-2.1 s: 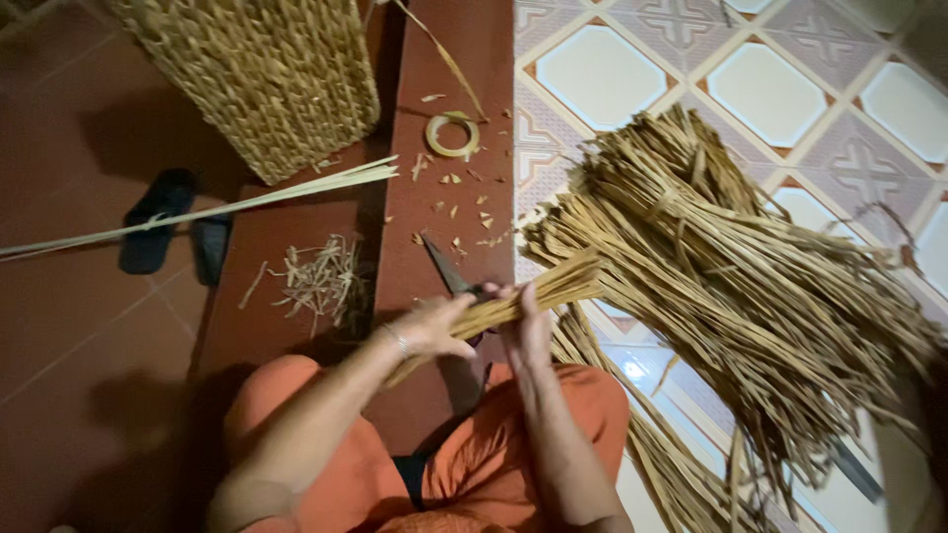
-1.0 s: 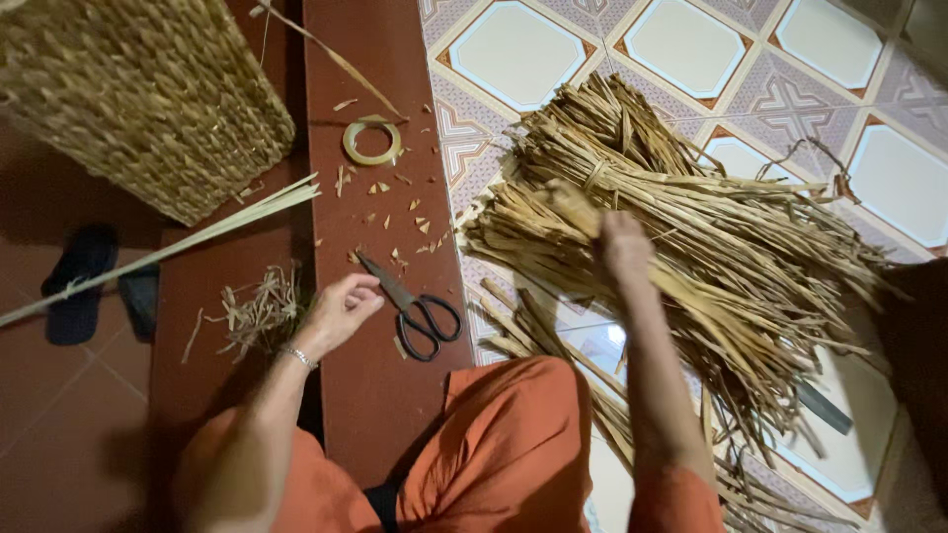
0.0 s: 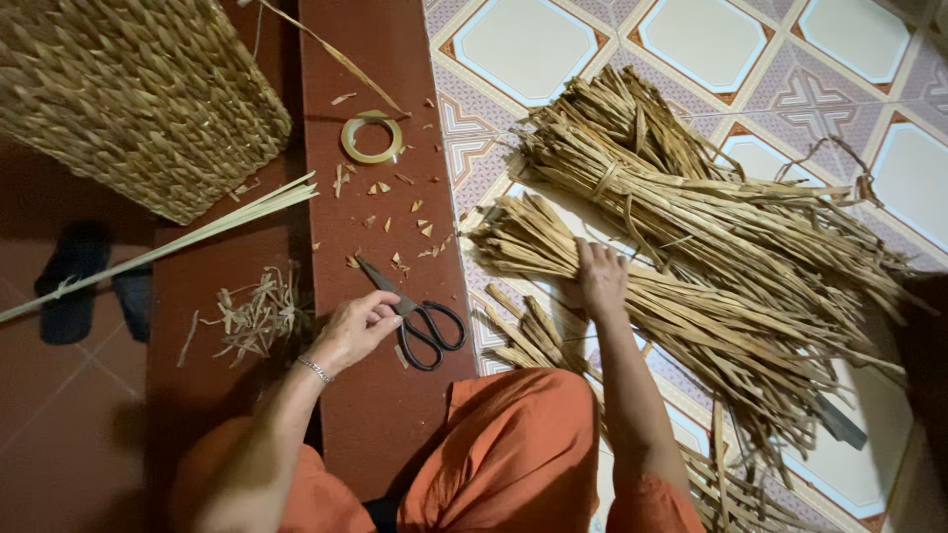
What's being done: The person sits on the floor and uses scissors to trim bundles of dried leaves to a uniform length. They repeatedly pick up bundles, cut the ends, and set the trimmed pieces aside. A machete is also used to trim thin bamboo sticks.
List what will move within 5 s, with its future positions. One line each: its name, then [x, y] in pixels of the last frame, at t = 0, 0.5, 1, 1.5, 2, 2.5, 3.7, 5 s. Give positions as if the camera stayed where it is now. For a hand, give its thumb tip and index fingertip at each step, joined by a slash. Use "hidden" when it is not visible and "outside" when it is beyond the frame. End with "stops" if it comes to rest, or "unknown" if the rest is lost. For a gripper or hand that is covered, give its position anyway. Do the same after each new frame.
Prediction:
small bundle of dried leaves: [689, 466] [689, 466] [656, 445] [670, 406] [650, 398] [466, 299] [181, 305] [395, 309]
left hand: [395, 320]/[394, 302] [400, 323]/[398, 303] [406, 316]/[404, 295] [398, 319]/[395, 298] [424, 335]/[427, 318] [409, 275]/[414, 242] [266, 254]/[270, 232] [416, 297]/[403, 292]
right hand: [587, 263]/[581, 235] [590, 319]/[610, 279] [599, 394]/[604, 375] [634, 372]/[645, 381] [605, 373]/[609, 363] [459, 301]/[466, 287] [425, 276]/[424, 268] [440, 274]/[437, 274]

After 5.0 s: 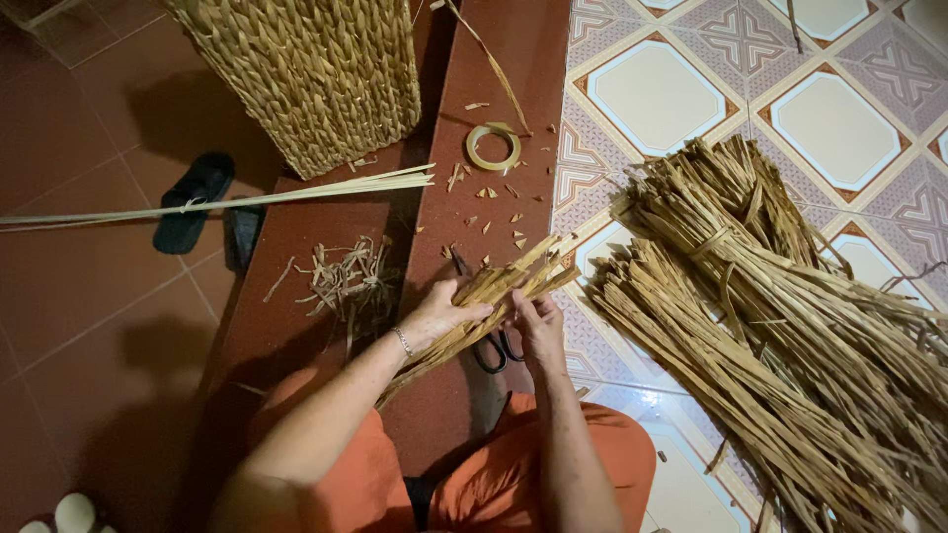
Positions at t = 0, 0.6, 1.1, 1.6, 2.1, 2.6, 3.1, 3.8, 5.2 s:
small bundle of dried leaves: [471, 315] [463, 323] [470, 318] [477, 324] [474, 318] [469, 316] [468, 316] [469, 317] [424, 281]
black scissors: [490, 333] [490, 333] [490, 333] [490, 333] [490, 333] [490, 333] [490, 333] [490, 333] [485, 300]
left hand: [490, 310]/[476, 301] [484, 300]/[472, 293] [483, 310]/[477, 289] [490, 322]/[490, 313] [483, 308]/[481, 291] [483, 297]/[480, 275] [480, 294]/[479, 290] [498, 299]/[469, 269] [456, 266]/[456, 261]
right hand: [518, 294]/[513, 293] [490, 305]/[490, 312] [528, 290]/[520, 291] [534, 292]/[529, 285] [533, 289]/[528, 290] [493, 300]/[490, 296] [490, 301]/[493, 290] [480, 308]/[486, 293] [490, 316]/[510, 293]

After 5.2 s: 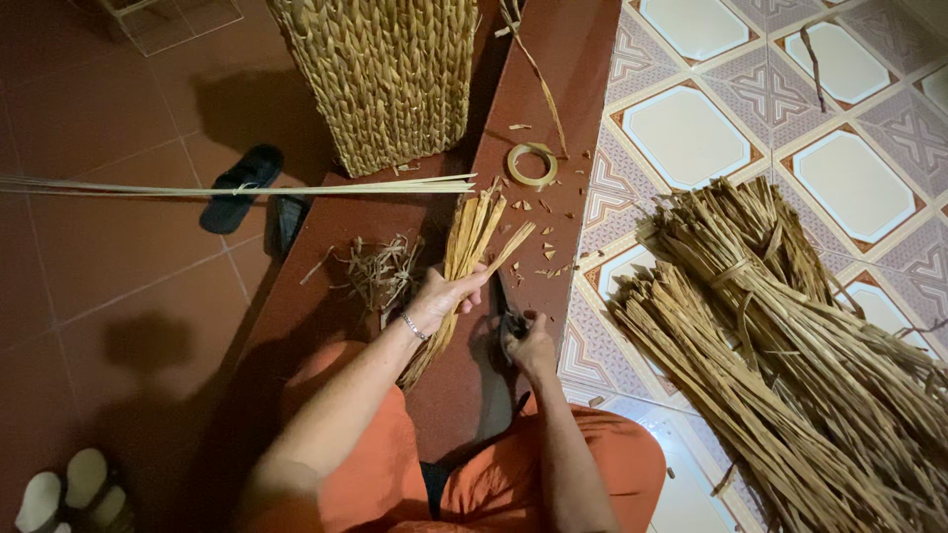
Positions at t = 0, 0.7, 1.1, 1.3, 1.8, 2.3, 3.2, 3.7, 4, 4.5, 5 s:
black scissors: [508, 314] [535, 314] [533, 314] [535, 314] [544, 317] [528, 318] stops
left hand: [484, 278]/[484, 273] [489, 292]/[487, 286] [489, 295]/[489, 290] [489, 296]/[487, 290] [492, 289]/[488, 288] [486, 279]/[485, 292] [494, 292]/[484, 304] [493, 293]/[478, 297] [490, 292]/[484, 293] [487, 284]/[465, 285] [494, 296]/[472, 296]
right hand: [507, 333]/[528, 312] [547, 321]/[522, 299] [540, 316]/[518, 306] [538, 320]/[517, 313] [545, 320]/[526, 308] [533, 325]/[512, 300] [537, 323]/[516, 302] [535, 321]/[511, 318] [534, 330]/[514, 307] stops

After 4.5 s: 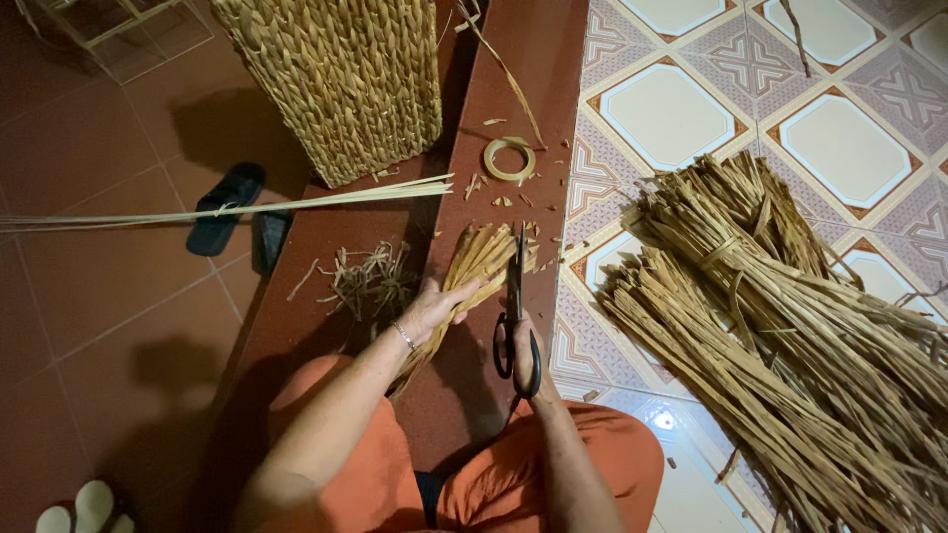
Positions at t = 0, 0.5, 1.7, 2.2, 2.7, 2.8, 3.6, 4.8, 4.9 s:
left hand: [476, 282]/[456, 285] [484, 293]/[463, 294] [473, 277]/[471, 286] [477, 280]/[468, 291] [485, 290]/[481, 306] [480, 291]/[475, 305] [476, 303]/[443, 258] [479, 292]/[475, 283] [476, 290]/[470, 282]
right hand: [527, 318]/[502, 299] [524, 321]/[500, 300] [517, 336]/[498, 309] [519, 332]/[497, 312] [504, 335]/[486, 309] [500, 337]/[489, 308] [499, 330]/[498, 314] [520, 323]/[496, 320] [524, 322]/[501, 321]

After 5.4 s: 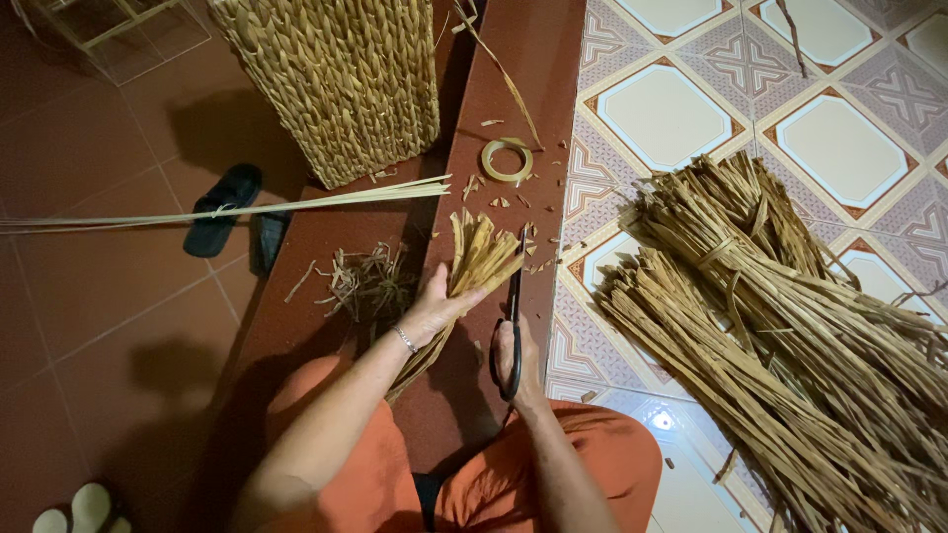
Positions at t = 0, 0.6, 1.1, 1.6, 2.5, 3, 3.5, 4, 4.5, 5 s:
small bundle of dried leaves: [452, 299] [456, 306] [453, 309] [452, 303] [451, 303] [451, 304] [456, 320] [463, 327] [445, 300] [444, 297]
black scissors: [512, 318] [512, 319] [509, 319] [514, 320] [513, 321] [510, 326] [544, 320] [563, 315] [524, 316] [510, 316]
left hand: [481, 294]/[456, 270] [478, 303]/[468, 300] [477, 300]/[481, 299] [477, 288]/[471, 290] [480, 295]/[477, 296] [478, 297]/[475, 298] [486, 308]/[476, 286] [493, 336]/[482, 305] [475, 291]/[467, 289] [475, 288]/[467, 288]
right hand: [507, 322]/[506, 305] [507, 326]/[508, 303] [508, 324]/[497, 311] [517, 320]/[502, 307] [510, 325]/[496, 323] [505, 335]/[499, 312] [511, 328]/[525, 311] [527, 319]/[551, 293] [524, 317]/[512, 305] [507, 325]/[505, 304]

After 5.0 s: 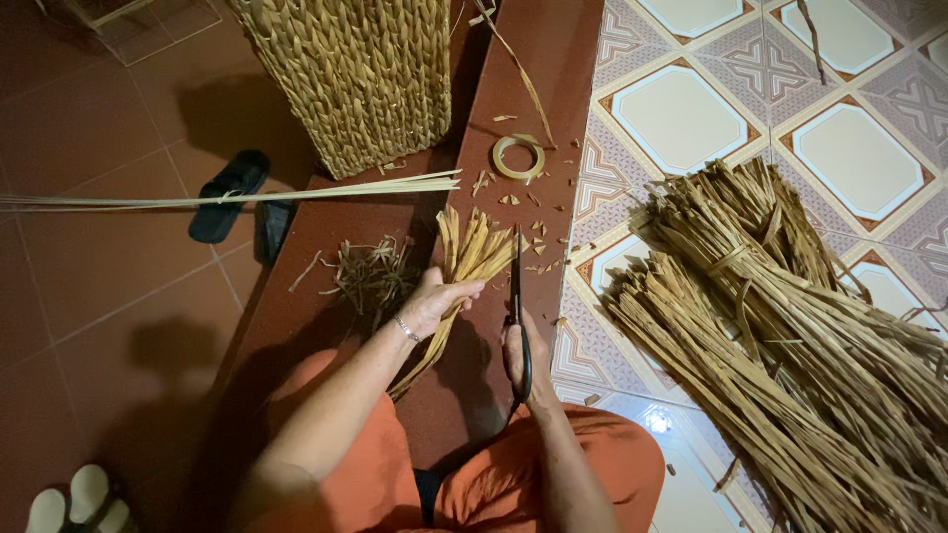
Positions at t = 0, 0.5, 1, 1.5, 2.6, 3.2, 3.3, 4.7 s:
small bundle of dried leaves: [450, 293] [452, 294] [454, 290] [459, 288] [485, 324] [357, 297] [316, 284] [705, 416]
black scissors: [517, 315] [522, 317] [502, 325] [506, 325] [523, 356] stops
left hand: [482, 285]/[474, 284] [483, 288]/[479, 290] [485, 289]/[463, 247] [490, 277]/[489, 269] [497, 333]/[489, 327] [405, 294]/[397, 247] [320, 256]/[344, 242] [624, 324]/[616, 326]
right hand: [513, 324]/[511, 303] [518, 320]/[508, 315] [500, 334]/[514, 316] [500, 334]/[518, 314] [526, 333]/[555, 283] [384, 384]/[390, 348] [389, 385]/[396, 357] [646, 398]/[675, 344]

